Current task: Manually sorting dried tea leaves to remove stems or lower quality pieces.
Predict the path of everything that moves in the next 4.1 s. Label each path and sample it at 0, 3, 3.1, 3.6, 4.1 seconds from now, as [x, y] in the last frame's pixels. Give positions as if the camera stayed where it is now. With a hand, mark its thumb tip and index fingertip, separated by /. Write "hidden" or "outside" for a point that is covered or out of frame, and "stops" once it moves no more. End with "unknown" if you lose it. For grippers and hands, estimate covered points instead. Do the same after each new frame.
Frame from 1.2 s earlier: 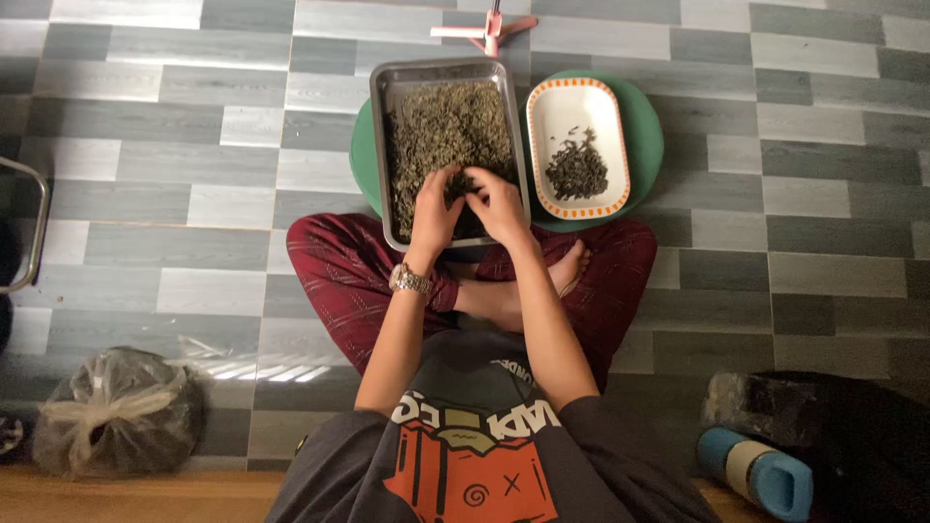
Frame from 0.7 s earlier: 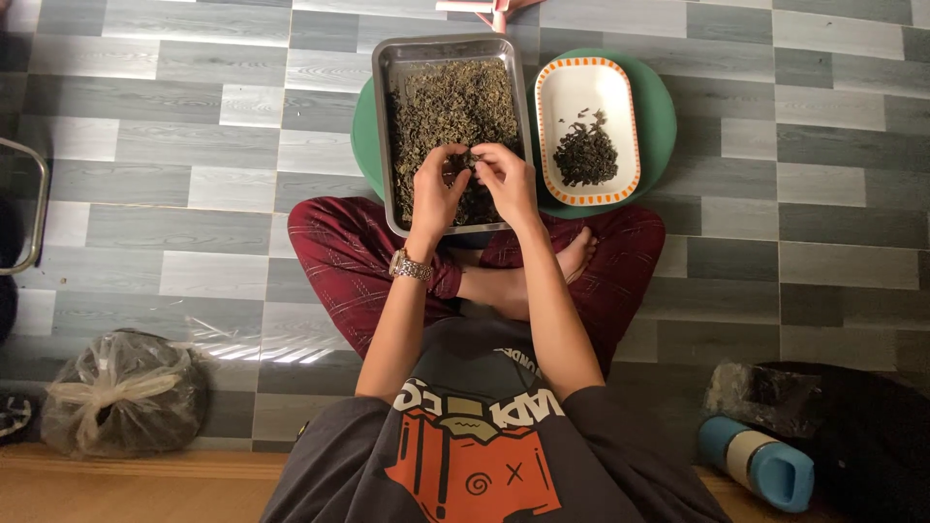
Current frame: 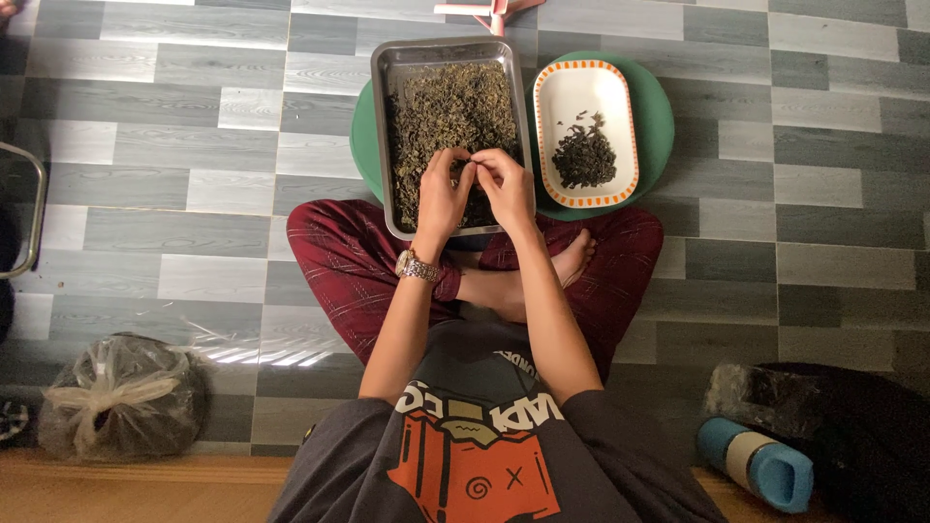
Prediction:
left hand: [472, 164]/[466, 155] [473, 124]/[468, 112] [472, 133]/[469, 121] [464, 169]/[455, 155] [464, 170]/[458, 146]

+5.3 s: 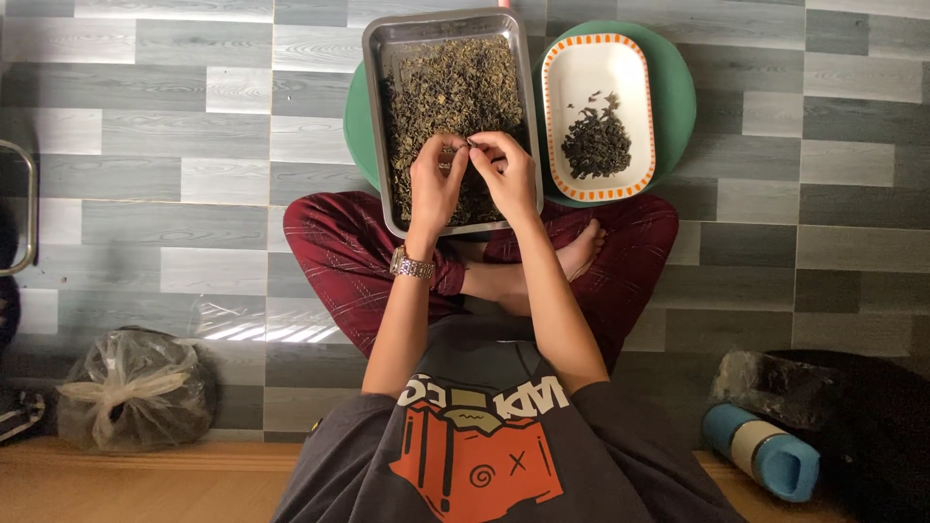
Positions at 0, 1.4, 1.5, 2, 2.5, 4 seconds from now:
left hand: [465, 149]/[461, 144] [463, 160]/[458, 161] [462, 161]/[458, 161] [464, 167]/[460, 166] [466, 168]/[464, 165] [457, 179]/[451, 180]
right hand: [472, 151]/[473, 137] [625, 138]/[625, 140] [626, 141]/[627, 144] [617, 147]/[622, 149] [616, 151]/[625, 155] [507, 183]/[511, 171]

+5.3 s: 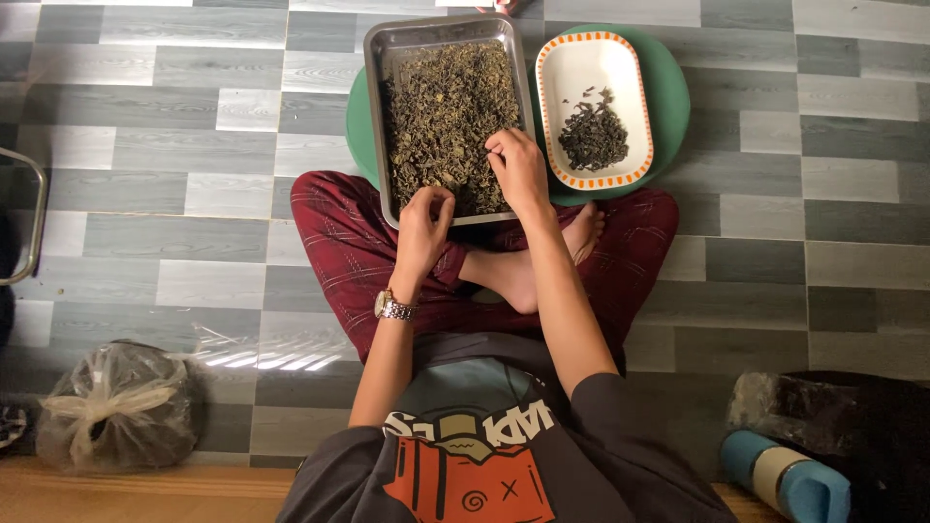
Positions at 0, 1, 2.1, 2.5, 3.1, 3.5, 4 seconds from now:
white dish with orange-striped rim: [594, 110] [594, 110] [594, 110] [594, 110] [607, 129] [607, 228] [585, 272]
left hand: [451, 200]/[447, 198] [471, 223]/[457, 204] [462, 237]/[463, 222] [464, 232]/[460, 218] [460, 228]/[456, 218] stops
right hand: [489, 154]/[492, 147] [546, 159]/[550, 149] [568, 202]/[581, 186] [582, 199]/[595, 189] [625, 180]/[628, 175] [639, 276]/[640, 274] [605, 323]/[616, 316]

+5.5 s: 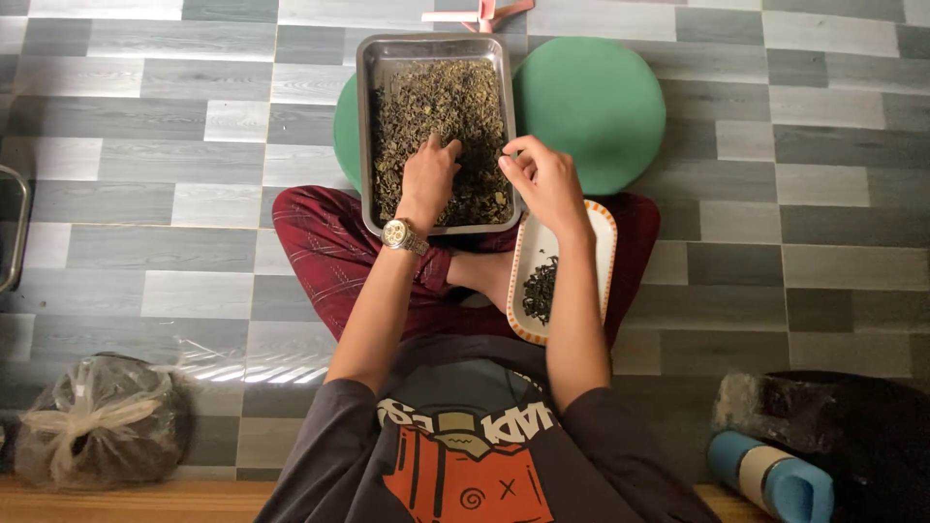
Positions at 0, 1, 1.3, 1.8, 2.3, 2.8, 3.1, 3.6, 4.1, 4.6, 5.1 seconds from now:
metal tray of dried tea leaves: [439, 134] [439, 134] [439, 134] [439, 134] [439, 134] [440, 132] [440, 133] [468, 145] stops
left hand: [455, 165]/[449, 150] [468, 185]/[460, 165] [471, 184]/[461, 161] [471, 174]/[465, 167] [428, 163]/[419, 157] [376, 180]/[359, 161] [377, 182]/[363, 167] [407, 194]/[389, 177] [407, 189]/[391, 172] [477, 215]/[460, 195] [405, 187]/[396, 185]
right hand: [501, 162]/[507, 153] [468, 181]/[471, 172] [472, 175]/[472, 173] [480, 173]/[479, 175] [502, 176]/[503, 179] [564, 196]/[571, 194] [517, 198]/[530, 183] [541, 192]/[557, 172] [549, 201]/[560, 199] [527, 188]/[534, 175] [556, 189]/[559, 185]

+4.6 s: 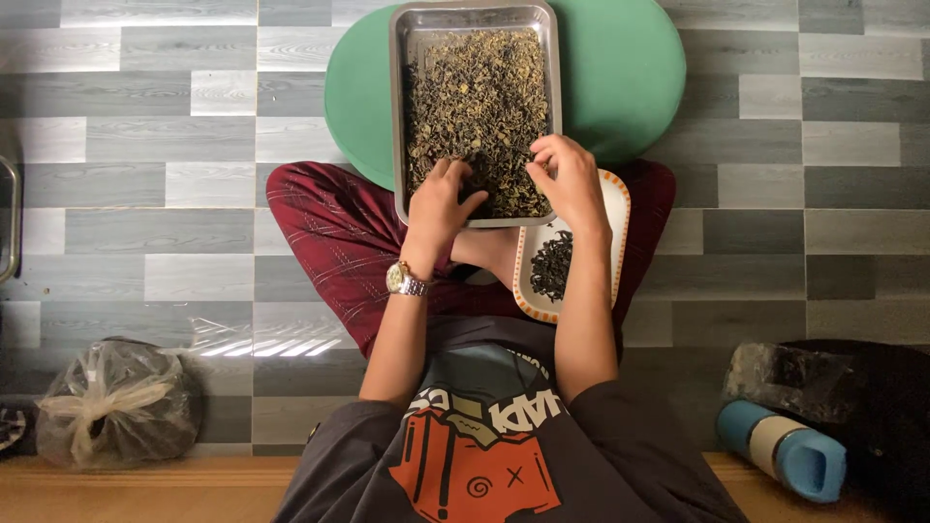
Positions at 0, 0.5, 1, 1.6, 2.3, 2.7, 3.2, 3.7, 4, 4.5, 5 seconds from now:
metal tray of dried tea leaves: [477, 113] [474, 111] [474, 102] [475, 106] [475, 106] [475, 106] [475, 106] [472, 108] [463, 108] [446, 106] [451, 101]
left hand: [479, 190]/[461, 169] [403, 162]/[393, 159] [399, 153]/[384, 145] [477, 186]/[451, 151] [457, 160]/[455, 132] [454, 164]/[448, 131] [414, 147]/[394, 126] [397, 150]/[382, 129] [386, 150]/[372, 132] [375, 152]/[363, 137] [451, 153]/[452, 116]
right hand: [532, 161]/[539, 147] [562, 160]/[565, 157] [556, 150]/[564, 146] [479, 170]/[487, 127] [472, 151]/[476, 125] [477, 165]/[468, 111] [477, 149]/[473, 120] [479, 173]/[483, 138] [476, 177]/[481, 143] stops

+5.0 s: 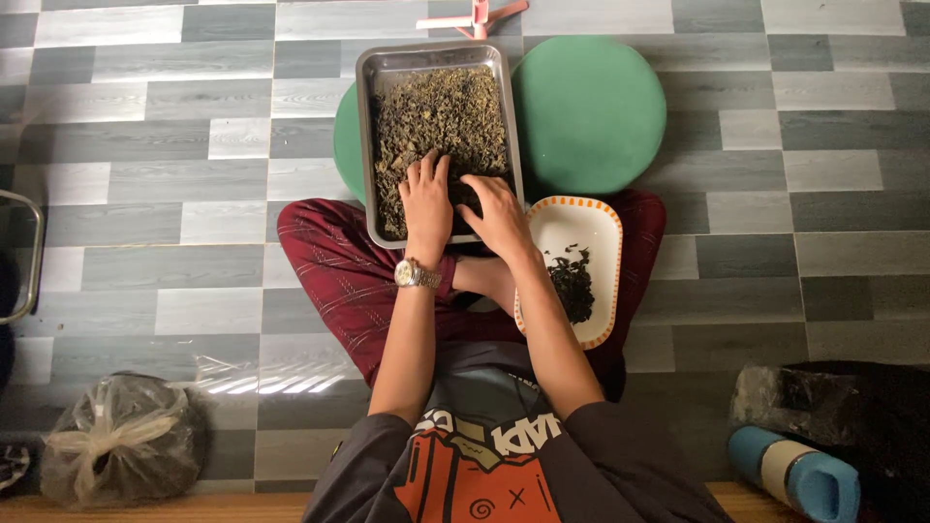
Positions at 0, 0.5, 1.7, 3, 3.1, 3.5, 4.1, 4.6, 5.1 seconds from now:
left hand: [442, 188]/[443, 153] [448, 183]/[443, 169] [420, 176]/[435, 151] [438, 176]/[441, 152] [436, 174]/[436, 147] [430, 171]/[434, 145] [454, 172]/[449, 147] [452, 176]/[450, 155] [453, 214]/[440, 191]
right hand: [462, 207]/[465, 175] [461, 205]/[465, 176] [466, 191]/[470, 166] [465, 183]/[473, 173] [461, 185]/[469, 173] [449, 192]/[455, 180] [455, 189]/[460, 183] [459, 185]/[467, 181] [463, 210]/[467, 190]

